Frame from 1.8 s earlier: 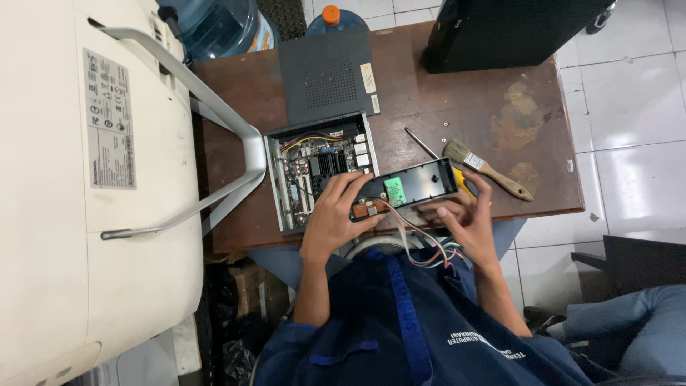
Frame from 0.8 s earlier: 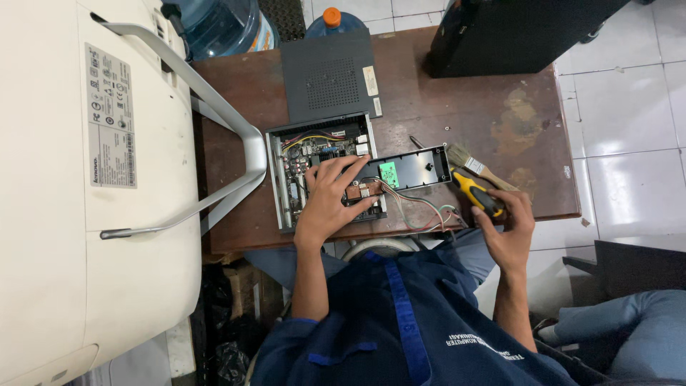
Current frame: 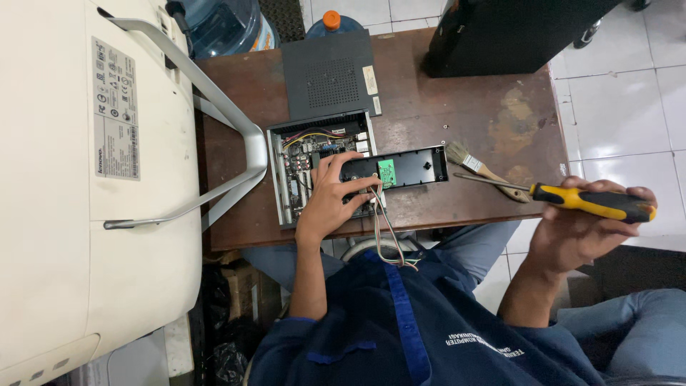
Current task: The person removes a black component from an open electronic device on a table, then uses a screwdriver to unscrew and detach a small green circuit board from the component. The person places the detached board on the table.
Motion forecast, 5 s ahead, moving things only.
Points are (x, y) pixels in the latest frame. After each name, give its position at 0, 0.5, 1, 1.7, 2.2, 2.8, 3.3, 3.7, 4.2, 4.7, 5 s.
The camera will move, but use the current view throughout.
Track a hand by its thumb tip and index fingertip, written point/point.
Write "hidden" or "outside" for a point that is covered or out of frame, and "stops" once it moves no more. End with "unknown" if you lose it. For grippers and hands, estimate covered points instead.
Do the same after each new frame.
yellow and black screwdriver: (557, 195) (497, 166) (470, 151) (464, 150) (445, 145) (427, 142) (426, 138) (427, 137) (419, 129) (414, 126) (414, 123)
right hand: (638, 231)/(631, 198) (509, 178)/(542, 142) (480, 157)/(505, 115) (474, 159)/(496, 116) (447, 152)/(489, 110) (428, 135)/(449, 100) (434, 137)/(441, 100) (440, 126)/(447, 92) (429, 130)/(421, 108) (433, 126)/(409, 104) (425, 123)/(408, 93)

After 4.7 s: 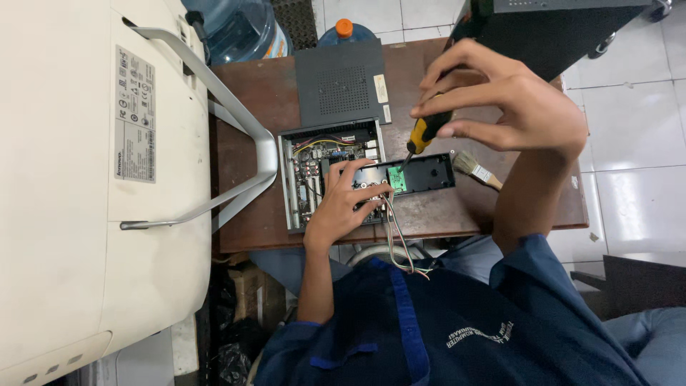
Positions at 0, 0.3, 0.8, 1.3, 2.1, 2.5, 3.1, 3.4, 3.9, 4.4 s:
yellow and black screwdriver: (422, 135) (423, 132) (421, 145) (424, 150) (424, 137) stops
right hand: (442, 136)/(418, 114) (434, 133)/(418, 103) (438, 144)/(421, 134) (440, 169)/(423, 138) (442, 145)/(414, 126) (440, 141)/(412, 113) (436, 151)/(413, 128) (459, 124)/(427, 114) (445, 135)/(420, 124) (438, 140)/(417, 125)

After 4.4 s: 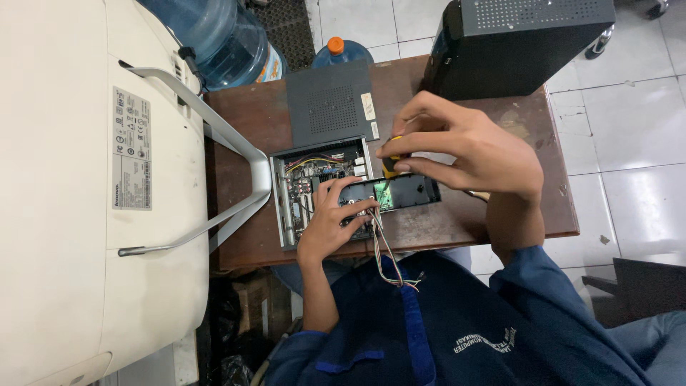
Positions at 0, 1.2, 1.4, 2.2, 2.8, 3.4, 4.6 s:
right hand: (402, 166)/(381, 152) (414, 150)/(375, 144) (405, 166)/(373, 142) (413, 154)/(363, 150) (382, 159)/(361, 135) (379, 175)/(368, 163) (389, 151)/(368, 136)

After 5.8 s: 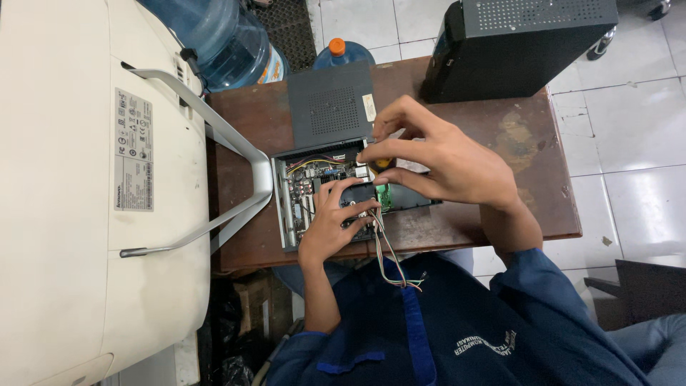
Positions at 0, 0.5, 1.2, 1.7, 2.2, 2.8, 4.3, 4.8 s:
right hand: (381, 175)/(364, 158) (378, 172)/(363, 152) (393, 152)/(371, 132) (386, 162)/(366, 143) (381, 164)/(368, 146) (388, 162)/(367, 149) (408, 148)/(377, 128) (403, 147)/(366, 134)

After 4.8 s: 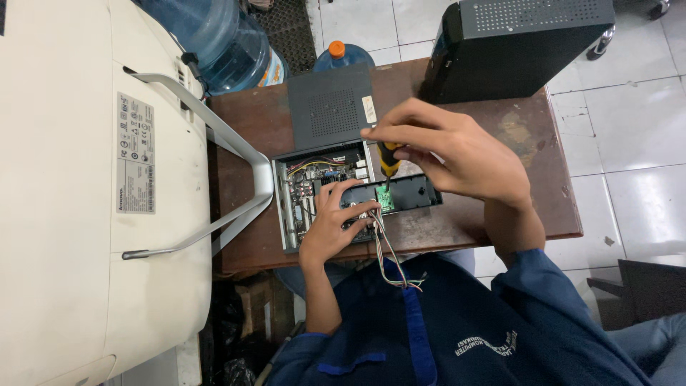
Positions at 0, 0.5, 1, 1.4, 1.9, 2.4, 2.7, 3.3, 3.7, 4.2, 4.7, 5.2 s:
yellow and black screwdriver: (389, 164) (387, 165) (386, 162) (387, 166) (392, 163) (391, 166) (390, 164) (392, 162) (384, 161) (389, 163) (417, 168) (416, 173)
right hand: (402, 148)/(365, 135) (402, 156)/(367, 143) (396, 150)/(362, 132) (391, 162)/(368, 148) (399, 149)/(370, 146) (392, 152)/(368, 142) (390, 162)/(371, 134) (398, 153)/(380, 132) (386, 174)/(367, 145) (386, 170)/(365, 141) (431, 162)/(422, 129) (425, 166)/(435, 119)

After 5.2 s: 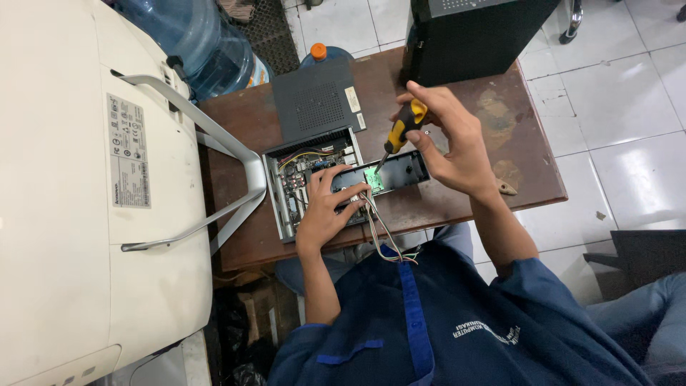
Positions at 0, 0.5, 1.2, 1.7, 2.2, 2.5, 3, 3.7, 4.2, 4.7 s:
yellow and black screwdriver: (397, 137) (394, 137) (388, 136) (385, 137) (391, 140) (387, 141) (390, 139) (398, 139) (403, 138) (474, 110)
right hand: (405, 130)/(409, 82) (404, 127)/(405, 85) (385, 139)/(392, 91) (383, 145)/(390, 101) (388, 143)/(399, 106) (388, 151)/(393, 102) (383, 150)/(399, 100) (419, 133)/(412, 94) (430, 132)/(426, 91) (518, 102)/(546, 68)

